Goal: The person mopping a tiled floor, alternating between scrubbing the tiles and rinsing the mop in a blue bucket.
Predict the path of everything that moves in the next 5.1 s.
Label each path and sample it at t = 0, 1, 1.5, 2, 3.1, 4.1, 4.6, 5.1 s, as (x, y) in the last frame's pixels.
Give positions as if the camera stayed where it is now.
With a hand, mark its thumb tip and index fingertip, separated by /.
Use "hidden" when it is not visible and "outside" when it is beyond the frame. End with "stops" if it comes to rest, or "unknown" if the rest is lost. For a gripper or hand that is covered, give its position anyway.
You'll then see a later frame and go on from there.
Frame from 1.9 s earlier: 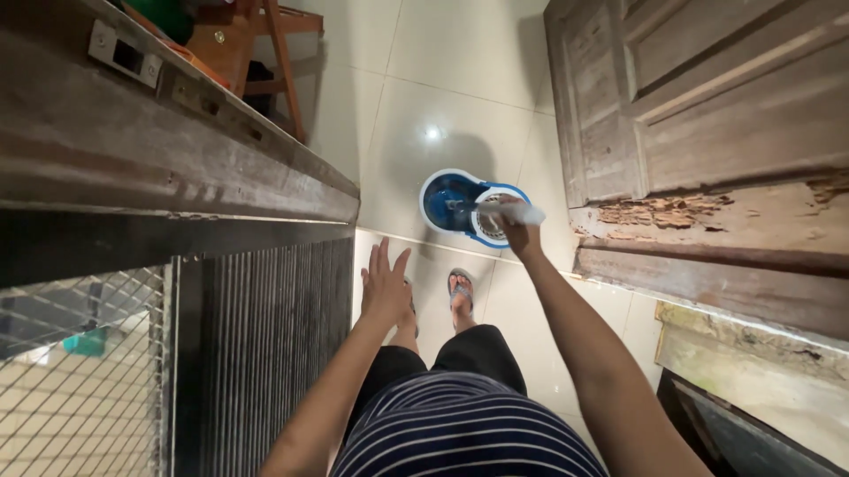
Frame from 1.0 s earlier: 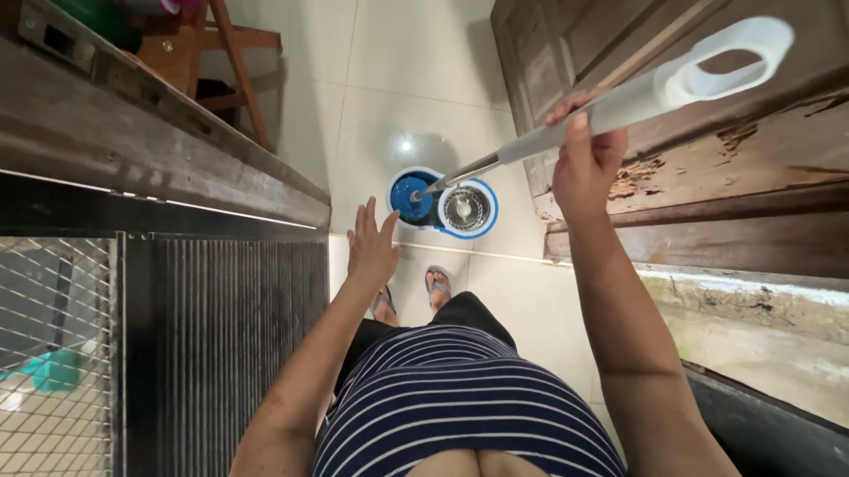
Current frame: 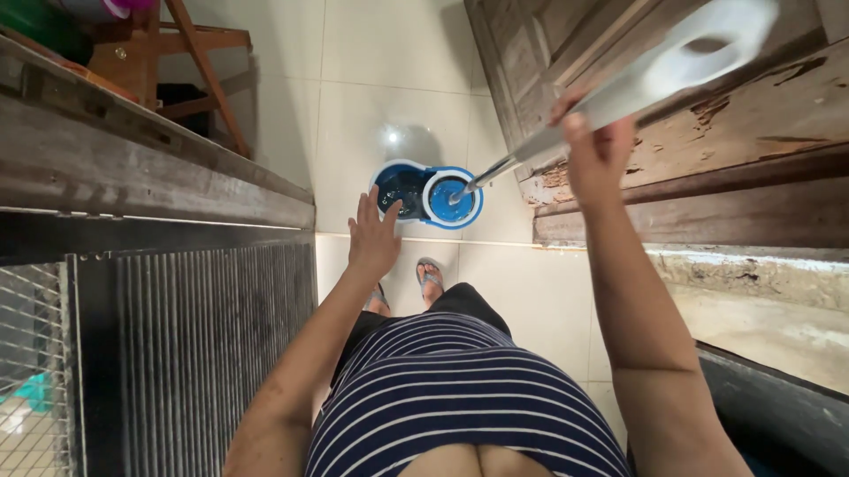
spin mop with blue head and grey-white handle: (504, 164) (480, 185) (490, 183) (504, 172) (474, 190) (482, 185) (483, 184) (469, 201)
left hand: (397, 238)/(396, 200) (404, 241)/(405, 202) (392, 239)/(391, 198) (403, 228)/(397, 190) (377, 220)/(384, 181) (374, 221)/(382, 182) (384, 222)/(390, 183) (393, 232)/(398, 193)
right hand: (566, 117)/(571, 104) (484, 182)/(490, 181) (518, 175)/(526, 176) (547, 160)/(550, 159) (482, 192)/(489, 189) (522, 187)/(525, 193) (514, 185)/(520, 183) (468, 207)/(472, 207)

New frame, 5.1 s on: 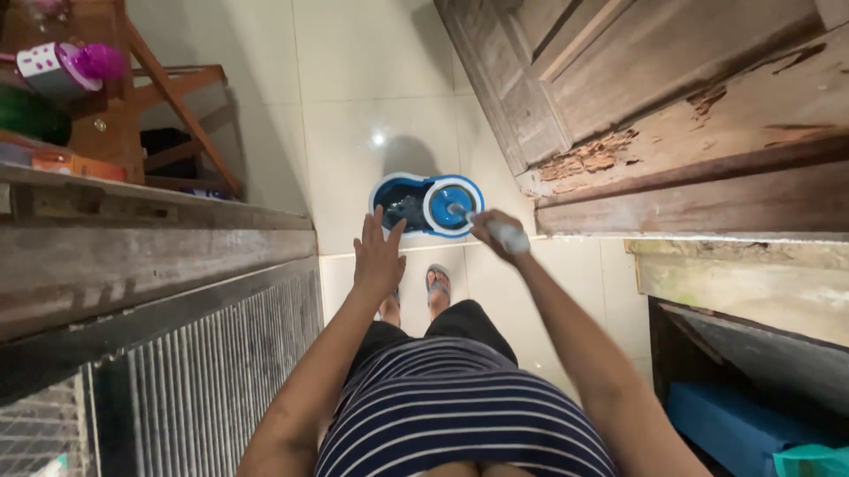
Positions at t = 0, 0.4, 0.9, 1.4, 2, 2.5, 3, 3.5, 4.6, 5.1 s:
spin mop with blue head and grey-white handle: (474, 217) (501, 210) (500, 205) (481, 213) (481, 221) (482, 224) (494, 213) (488, 208) (479, 215) (480, 214)
left hand: (402, 260)/(401, 220) (403, 259)/(401, 219) (396, 256)/(393, 218) (397, 258)/(396, 218) (394, 256)/(396, 209) (389, 239)/(389, 188) (390, 237)/(388, 187) (384, 238)/(379, 191) (383, 253)/(382, 207) (387, 252)/(388, 208)
right hand: (473, 224)/(478, 224) (534, 207)/(537, 211) (536, 203)/(536, 212) (481, 213)/(483, 210) (484, 226)/(490, 221) (490, 227)/(494, 229) (515, 207)/(517, 211) (510, 197)/(513, 200) (508, 223)/(500, 212) (494, 217)/(497, 222)

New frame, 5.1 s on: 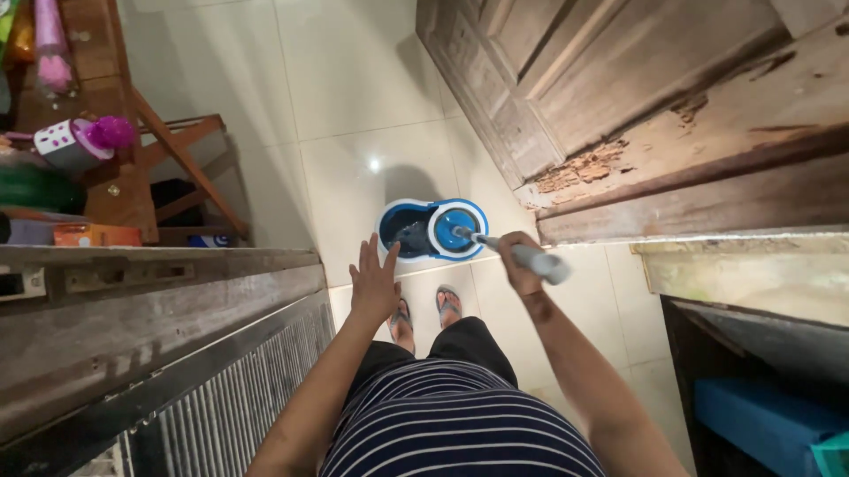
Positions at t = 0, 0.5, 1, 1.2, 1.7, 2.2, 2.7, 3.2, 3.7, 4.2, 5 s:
spin mop with blue head and grey-white handle: (484, 240) (494, 240) (508, 244) (492, 251) (499, 238) (507, 237) (499, 235) (506, 251) (559, 263) (638, 376) (678, 444)
left hand: (397, 285)/(394, 242) (394, 291)/(392, 248) (392, 288)/(393, 246) (396, 295)/(399, 251) (396, 288)/(397, 246) (397, 283)/(396, 241) (412, 287)/(406, 245) (430, 300)/(419, 258) (438, 290)/(441, 249) (446, 322)/(464, 286) (535, 396)/(563, 365)
right hand: (498, 242)/(502, 246) (525, 244)/(526, 246) (541, 237)/(542, 244) (507, 252)/(509, 256) (531, 234)/(534, 237) (541, 232)/(542, 236) (513, 234)/(517, 233) (518, 251)/(522, 251) (612, 283)/(630, 272) (766, 467)/(787, 468) (686, 465)/(707, 471)

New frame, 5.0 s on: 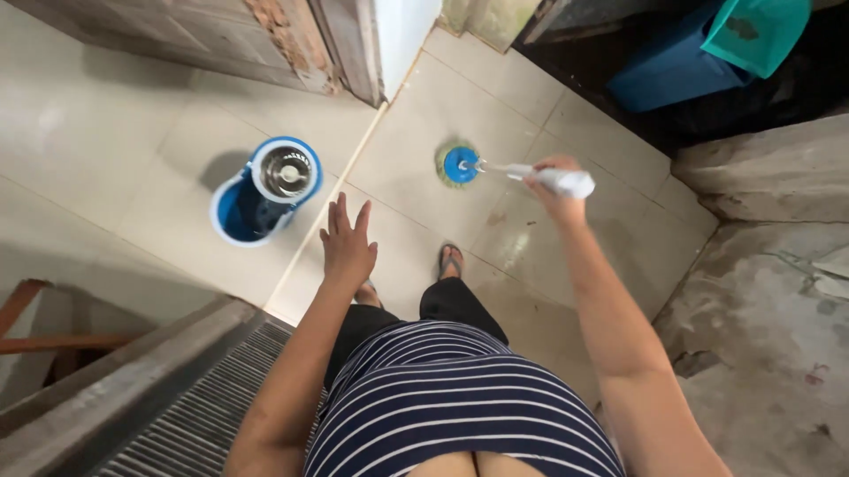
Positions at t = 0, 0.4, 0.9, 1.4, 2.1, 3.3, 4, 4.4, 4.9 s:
spin mop with blue head and grey-white handle: (507, 168) (541, 179) (554, 213) (554, 224) (573, 227) (558, 249) (526, 171) (476, 181) (460, 200)
left hand: (374, 247)/(367, 203) (435, 247)/(432, 204) (466, 241)/(466, 200) (482, 237)/(487, 196) (491, 233)/(501, 194) (475, 238)/(479, 199) (438, 253)/(427, 216) (404, 252)/(395, 218) (361, 282)/(354, 244)
right hand: (527, 177)/(539, 166) (601, 205)/(579, 186) (605, 284)/(592, 272) (583, 311)/(580, 273) (608, 314)/(605, 298) (596, 342)/(595, 323) (571, 250)/(564, 232) (519, 261)/(509, 237) (491, 293)/(486, 265)

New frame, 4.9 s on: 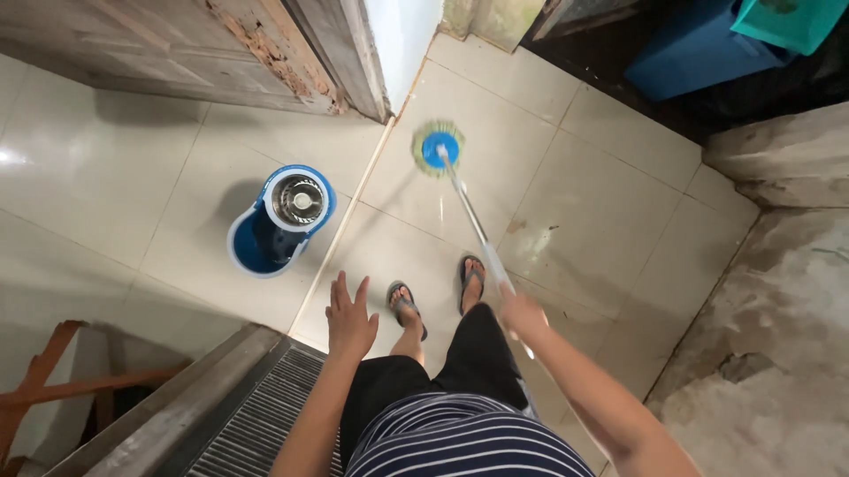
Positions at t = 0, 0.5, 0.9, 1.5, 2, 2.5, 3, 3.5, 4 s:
spin mop with blue head and grey-white handle: (474, 219) (470, 133) (503, 102) (559, 127) (540, 95) (636, 111) (603, 224) (557, 185) (573, 270)
left hand: (376, 318)/(366, 279) (389, 308)/(371, 273) (451, 284)/(430, 250) (467, 269)/(450, 233) (470, 268)/(453, 233) (490, 250)/(483, 209) (481, 232)/(487, 190) (433, 256)/(437, 214) (437, 257)/(450, 217)
right hand: (512, 316)/(505, 285) (493, 208)/(493, 186) (554, 180)/(540, 159) (631, 210)/(606, 184) (588, 174)/(580, 148) (656, 200)/(663, 178) (650, 341)/(652, 313) (573, 262)/(574, 250) (589, 373)/(593, 341)

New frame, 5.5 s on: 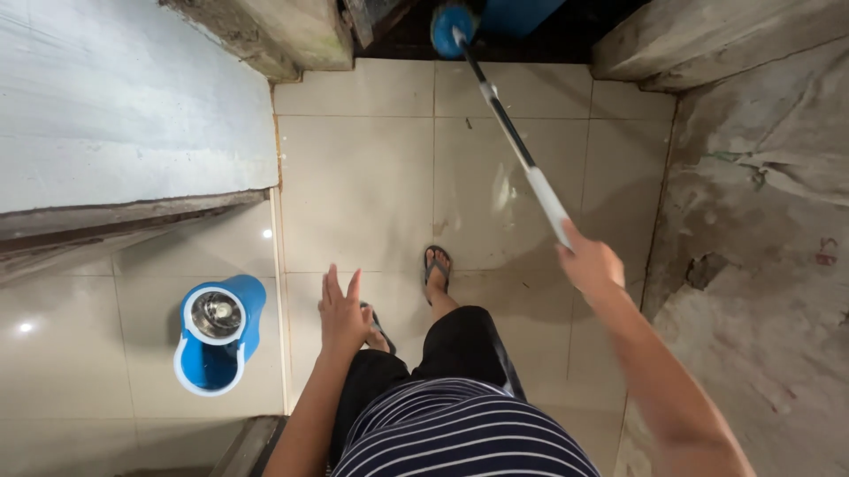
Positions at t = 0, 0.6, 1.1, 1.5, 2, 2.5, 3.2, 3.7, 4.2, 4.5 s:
spin mop with blue head and grey-white handle: (511, 131) (502, 237) (538, 162) (535, 247) (520, 187) (520, 196) (432, 166) (479, 172) (540, 256) (465, 332)
left hand: (369, 308)/(356, 271) (378, 298)/(374, 256) (384, 301)/(378, 261) (421, 281)/(425, 240) (402, 286)/(400, 244) (405, 287)/(401, 246) (370, 313)/(350, 276) (380, 307)/(366, 268) (349, 291)/(356, 250) (320, 298)/(346, 267)
right hand: (562, 251)/(568, 222) (544, 345)/(541, 316) (591, 284)/(599, 253) (588, 370)/(589, 322) (568, 269)/(574, 244) (598, 320)/(600, 284) (508, 239)/(493, 214) (549, 258)/(541, 230) (531, 350)/(547, 322) (429, 434)/(448, 407)

